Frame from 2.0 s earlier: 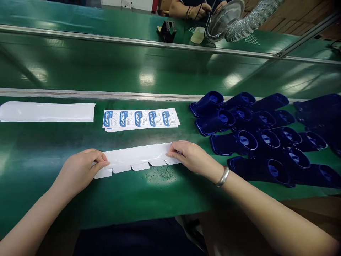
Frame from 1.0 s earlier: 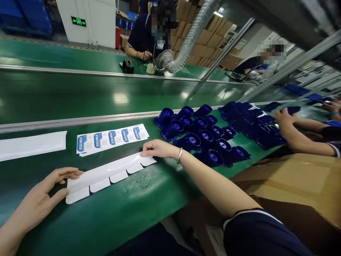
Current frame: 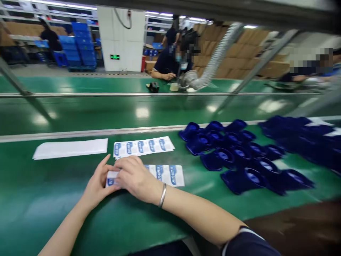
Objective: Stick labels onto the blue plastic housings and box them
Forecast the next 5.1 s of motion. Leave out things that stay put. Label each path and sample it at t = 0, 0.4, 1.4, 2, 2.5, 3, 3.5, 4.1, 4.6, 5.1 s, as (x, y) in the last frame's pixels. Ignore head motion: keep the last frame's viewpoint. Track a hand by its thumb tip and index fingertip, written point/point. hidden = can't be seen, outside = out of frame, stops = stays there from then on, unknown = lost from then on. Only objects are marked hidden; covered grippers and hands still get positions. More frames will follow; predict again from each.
white label backing strip: (145, 176) (140, 168) (147, 170) stops
blue plastic housing: (198, 144) (198, 144) hidden (134, 168) (137, 166) stops
blue and white label: (112, 179) (210, 112) (138, 170) (157, 164) (157, 169) (155, 168) stops
right hand: (118, 183)/(120, 177) (194, 137)/(210, 119) (151, 187)/(151, 167) (156, 162)/(156, 156) (151, 170)/(158, 170) (151, 169)/(154, 168) (149, 169)/(154, 168) (149, 166)/(151, 164) stops

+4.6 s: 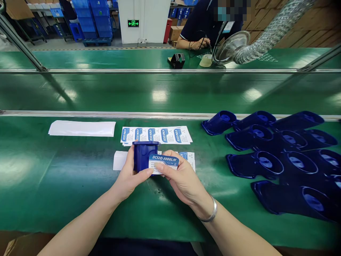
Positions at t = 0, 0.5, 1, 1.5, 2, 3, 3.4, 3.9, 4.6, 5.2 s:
blue and white label: (163, 164) (163, 163) (163, 163) (162, 163) (164, 165) (167, 167) (167, 167) (165, 167) (154, 161) (155, 160)
left hand: (151, 166)/(142, 141) (151, 167)/(140, 140) (151, 167)/(138, 140) (152, 167)/(137, 140) (153, 168)/(139, 140) (154, 171)/(143, 142) (154, 171)/(143, 142) (152, 171)/(143, 143) (137, 152)/(137, 141) (142, 163)/(138, 144)
right hand: (156, 163)/(160, 160) (156, 163)/(158, 159) (156, 162)/(158, 159) (156, 162)/(157, 158) (162, 162)/(162, 165) (165, 163)/(164, 164) (164, 163)/(164, 164) (166, 159)/(163, 160) (154, 187)/(144, 169) (173, 154)/(167, 157)

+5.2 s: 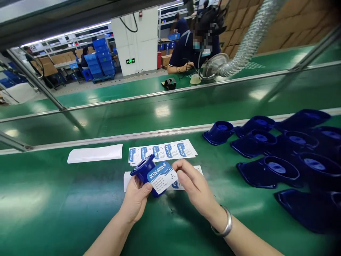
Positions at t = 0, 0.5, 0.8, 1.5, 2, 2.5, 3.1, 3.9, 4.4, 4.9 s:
blue plastic housing: (150, 177) (157, 182) (156, 186) (155, 181) (161, 183) (163, 181) (161, 181) (161, 189) (163, 186) (159, 192)
blue and white label: (163, 177) (166, 185) (161, 191) (152, 184) (157, 185) (159, 181) (158, 184) (158, 193) (160, 189) (157, 196)
left hand: (150, 181)/(146, 163) (157, 187)/(154, 166) (151, 193)/(152, 170) (146, 170)/(165, 175) (153, 172)/(173, 182) (157, 177)/(160, 171) (153, 173)/(159, 167) (154, 177)/(158, 172) (171, 198)/(161, 171) (161, 183)/(160, 176)
right hand: (177, 169)/(174, 174) (175, 171)/(182, 185) (169, 173)/(176, 188) (177, 164)/(170, 158) (173, 168)/(159, 159) (173, 168)/(167, 155) (172, 178)/(164, 157) (172, 191)/(160, 170) (174, 184)/(163, 165) (169, 192)/(157, 173)

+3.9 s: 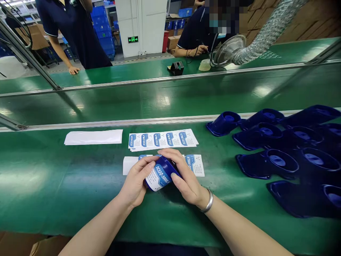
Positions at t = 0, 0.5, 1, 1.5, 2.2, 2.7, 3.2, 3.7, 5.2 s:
blue plastic housing: (161, 174) (163, 171) (157, 176) (157, 175) (155, 171) (158, 169) (161, 170) (155, 171) (162, 166)
blue and white label: (157, 177) (159, 173) (155, 181) (154, 178) (150, 173) (154, 170) (158, 172) (150, 171) (159, 168)
left hand: (154, 163)/(157, 158) (169, 183)/(161, 157) (161, 168)/(160, 161) (158, 165)/(159, 161) (170, 179)/(158, 160) (168, 178)/(157, 157) (158, 165)/(159, 155) (164, 170)/(158, 159) (166, 181)/(159, 154)
right hand: (171, 176)/(161, 155) (174, 169)/(164, 151) (168, 177)/(158, 158) (171, 177)/(160, 157) (170, 169)/(161, 152) (173, 160)/(165, 147) (176, 161)/(166, 148) (169, 166)/(161, 152) (180, 152)/(167, 145)

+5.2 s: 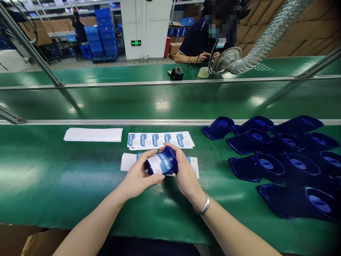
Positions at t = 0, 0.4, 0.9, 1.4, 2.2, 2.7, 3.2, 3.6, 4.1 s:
blue plastic housing: (162, 162) (156, 161) (54, 173) (45, 167) stops
blue plastic housing: (218, 128) (218, 128) (218, 128) (218, 128) (217, 123) (177, 130) (140, 157) (148, 162) (151, 162)
blue and white label: (159, 164) (154, 158) (101, 159) (48, 161) stops
blue and white label: (143, 162) (143, 162) (143, 162) (143, 162) (249, 87) (227, 96) (169, 163) (176, 169) (173, 168)
left hand: (165, 179)/(159, 153) (154, 174)/(143, 154) (52, 167)/(40, 162) (125, 171)/(118, 150) (136, 174)/(133, 154) (146, 164)/(157, 156) (135, 149)/(145, 152) (140, 154)/(151, 156) (152, 157)/(151, 150)
right hand: (179, 151)/(166, 145) (177, 149)/(165, 143) (169, 156)/(162, 150) (146, 162)/(145, 149) (211, 115)/(242, 96) (176, 144)/(226, 112) (171, 161)/(175, 159) (169, 169)/(171, 160) (167, 170)/(175, 172)

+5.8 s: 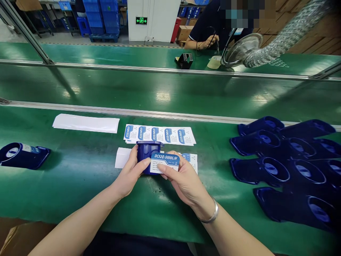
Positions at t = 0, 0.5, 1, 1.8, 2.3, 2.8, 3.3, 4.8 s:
blue and white label: (165, 163) (164, 163) (164, 164) (165, 162) (164, 163) (164, 159) (157, 160) (151, 161)
left hand: (149, 156)/(145, 142) (149, 157)/(146, 143) (156, 165)/(147, 143) (156, 165)/(148, 142) (154, 161)/(146, 142) (157, 165)/(148, 144) (150, 160)/(146, 147) (143, 151)/(158, 155)
right hand: (158, 167)/(163, 162) (159, 166)/(164, 163) (159, 165)/(163, 163) (160, 164)/(163, 160) (158, 165)/(161, 161) (166, 157)/(163, 159) (171, 158)/(170, 162) (180, 148)/(174, 141)

